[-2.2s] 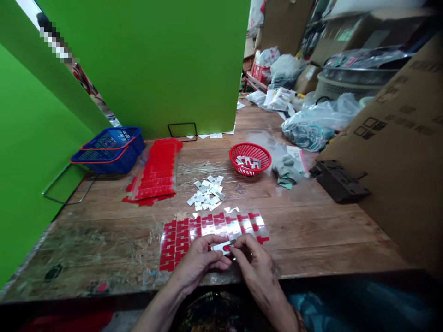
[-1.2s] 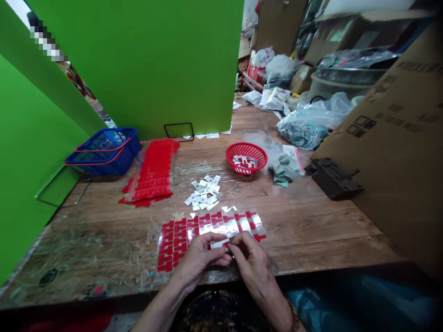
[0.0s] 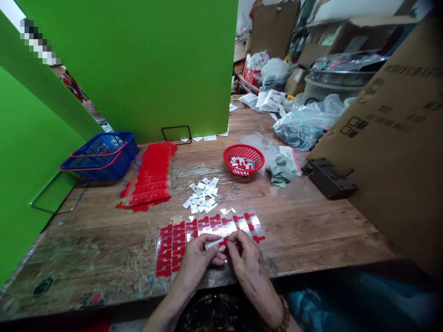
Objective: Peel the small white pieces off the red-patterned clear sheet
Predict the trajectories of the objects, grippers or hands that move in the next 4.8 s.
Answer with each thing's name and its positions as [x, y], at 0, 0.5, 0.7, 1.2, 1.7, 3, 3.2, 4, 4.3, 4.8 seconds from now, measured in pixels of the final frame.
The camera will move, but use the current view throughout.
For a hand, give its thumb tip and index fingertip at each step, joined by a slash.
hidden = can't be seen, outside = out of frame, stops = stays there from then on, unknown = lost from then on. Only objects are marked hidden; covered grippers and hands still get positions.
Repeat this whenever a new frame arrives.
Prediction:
small white rectangular piece: [215, 243] [214, 245] [214, 245] [214, 245] [213, 245] [207, 247] [214, 240] hidden hidden hidden
small white rectangular piece: hidden hidden hidden hidden hidden hidden hidden [209, 196] [211, 202] [208, 231]
left hand: [224, 244]/[221, 238] [225, 245]/[221, 240] [223, 247]/[220, 241] [221, 246]/[219, 240] [222, 246]/[219, 241] [218, 243]/[217, 244] [209, 234]/[211, 234] [209, 236]/[208, 236] [207, 234]/[205, 229] [208, 228]/[206, 231]
right hand: [233, 243]/[229, 247] [232, 242]/[229, 248] [231, 242]/[228, 249] [231, 240]/[229, 250] [229, 243]/[228, 249] [219, 240]/[221, 249] [221, 229]/[227, 236] [213, 199]/[216, 200] [219, 202]/[219, 204] [228, 222]/[227, 223]

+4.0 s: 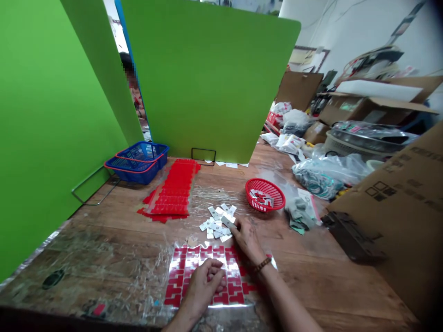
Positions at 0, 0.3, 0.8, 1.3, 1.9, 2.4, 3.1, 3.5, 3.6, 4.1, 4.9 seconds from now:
small white rectangular piece: [229, 223] [232, 231] [226, 262] [230, 267] [231, 255] [230, 255] [230, 253] [229, 253] [229, 254] [232, 262] [234, 268]
clear sheet with red stickers: [221, 276] [221, 276] [221, 276] [221, 276] [239, 281] stops
red T-shaped sticker: hidden hidden hidden hidden hidden hidden [243, 257] [241, 258] [242, 260] [241, 263] [238, 269]
left hand: [227, 269]/[224, 268] [226, 265]/[222, 259] [227, 259]/[223, 262] [232, 262]/[226, 266] [235, 252]/[228, 252] [235, 252]/[228, 252] [235, 252]/[228, 251] [234, 253]/[228, 250] [233, 252]/[228, 250] [230, 258]/[229, 255] [236, 264]/[234, 261]
right hand: [233, 227]/[236, 229] [241, 233]/[240, 235] [249, 259]/[245, 259] [254, 257]/[249, 254] [255, 257]/[248, 258] [255, 259]/[248, 259] [251, 258]/[249, 263] [247, 262]/[249, 266] [247, 260]/[249, 265] [250, 265]/[253, 269] [246, 272]/[247, 275]

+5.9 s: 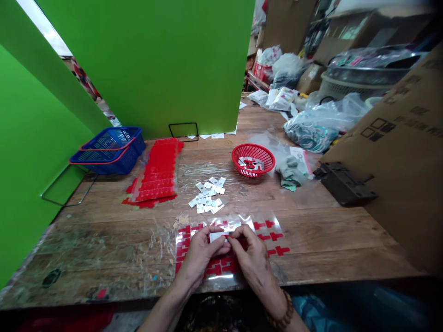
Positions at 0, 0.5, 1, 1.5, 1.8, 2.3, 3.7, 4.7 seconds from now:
left hand: [227, 236]/[223, 231] [224, 234]/[220, 230] [226, 236]/[219, 230] [226, 235]/[220, 231] [226, 235]/[220, 231] [227, 235]/[221, 231] [222, 239]/[222, 238] [213, 232]/[211, 228]
right hand: [233, 238]/[234, 242] [231, 240]/[233, 244] [234, 236]/[233, 239] [233, 236]/[233, 239] [233, 236]/[233, 238] [237, 229]/[233, 231] [230, 241]/[228, 235] [248, 172]/[250, 166]

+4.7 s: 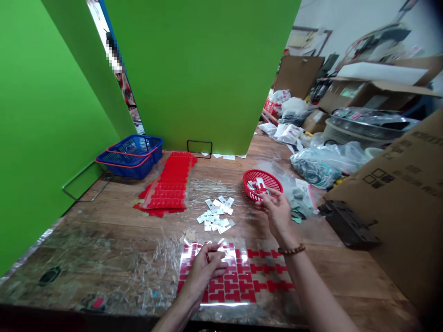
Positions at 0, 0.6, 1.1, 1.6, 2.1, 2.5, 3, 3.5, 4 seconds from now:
small white rectangular piece: hidden [226, 229] [226, 254] [226, 252] [225, 253] [225, 253] [225, 253] [225, 253] [230, 261]
left hand: [222, 251]/[218, 247] [221, 251]/[217, 247] [230, 253]/[226, 252] [232, 252]/[226, 252] [231, 252]/[225, 251] [231, 252]/[226, 249] [230, 253]/[226, 249] [229, 253]/[226, 248] [231, 263]/[230, 254]
right hand: [261, 197]/[263, 192] [237, 229]/[238, 229] [240, 252]/[240, 251] [248, 260]/[242, 260] [248, 260]/[243, 261] [248, 262]/[244, 265] [246, 262]/[244, 265] [244, 266]/[246, 274] [246, 265]/[250, 270]

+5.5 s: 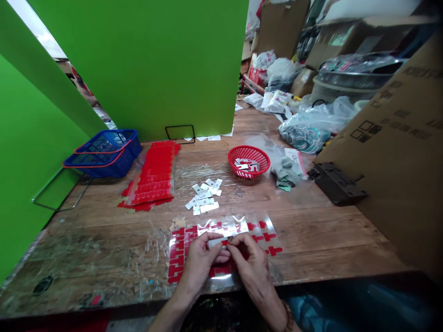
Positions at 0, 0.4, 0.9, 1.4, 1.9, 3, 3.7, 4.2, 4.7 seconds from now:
left hand: [227, 242]/[222, 237] [226, 240]/[221, 236] [225, 242]/[221, 237] [224, 243]/[220, 239] [225, 244]/[222, 239] [220, 246]/[220, 239] [218, 238]/[218, 236] [213, 235]/[213, 234] [212, 235]/[213, 234]
right hand: [231, 245]/[233, 249] [231, 244]/[233, 249] [232, 241]/[233, 245] [232, 242]/[232, 244] [230, 238]/[230, 243] [227, 248]/[224, 237] [225, 243]/[224, 238] [237, 175]/[240, 173] [216, 208]/[215, 206]

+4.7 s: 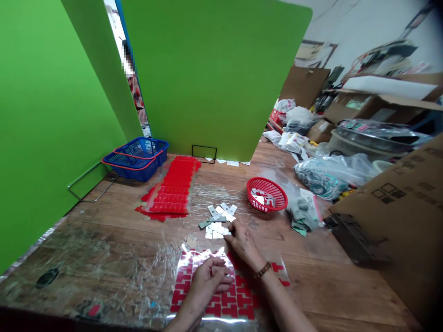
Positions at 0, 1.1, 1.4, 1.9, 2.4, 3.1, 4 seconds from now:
small white rectangular piece: hidden [219, 221] [216, 226] [225, 251] [242, 289] [230, 272] [231, 273]
left hand: [228, 266]/[225, 265] [228, 266]/[224, 265] [228, 266]/[225, 265] [230, 257]/[231, 253] [249, 283]/[245, 292] [235, 272]/[230, 269] [238, 274]/[232, 272]
right hand: [231, 236]/[231, 233] [224, 226]/[221, 223] [225, 227]/[225, 228] [237, 268]/[232, 271] [251, 278]/[249, 274] [264, 295]/[257, 290] [256, 295]/[248, 288]

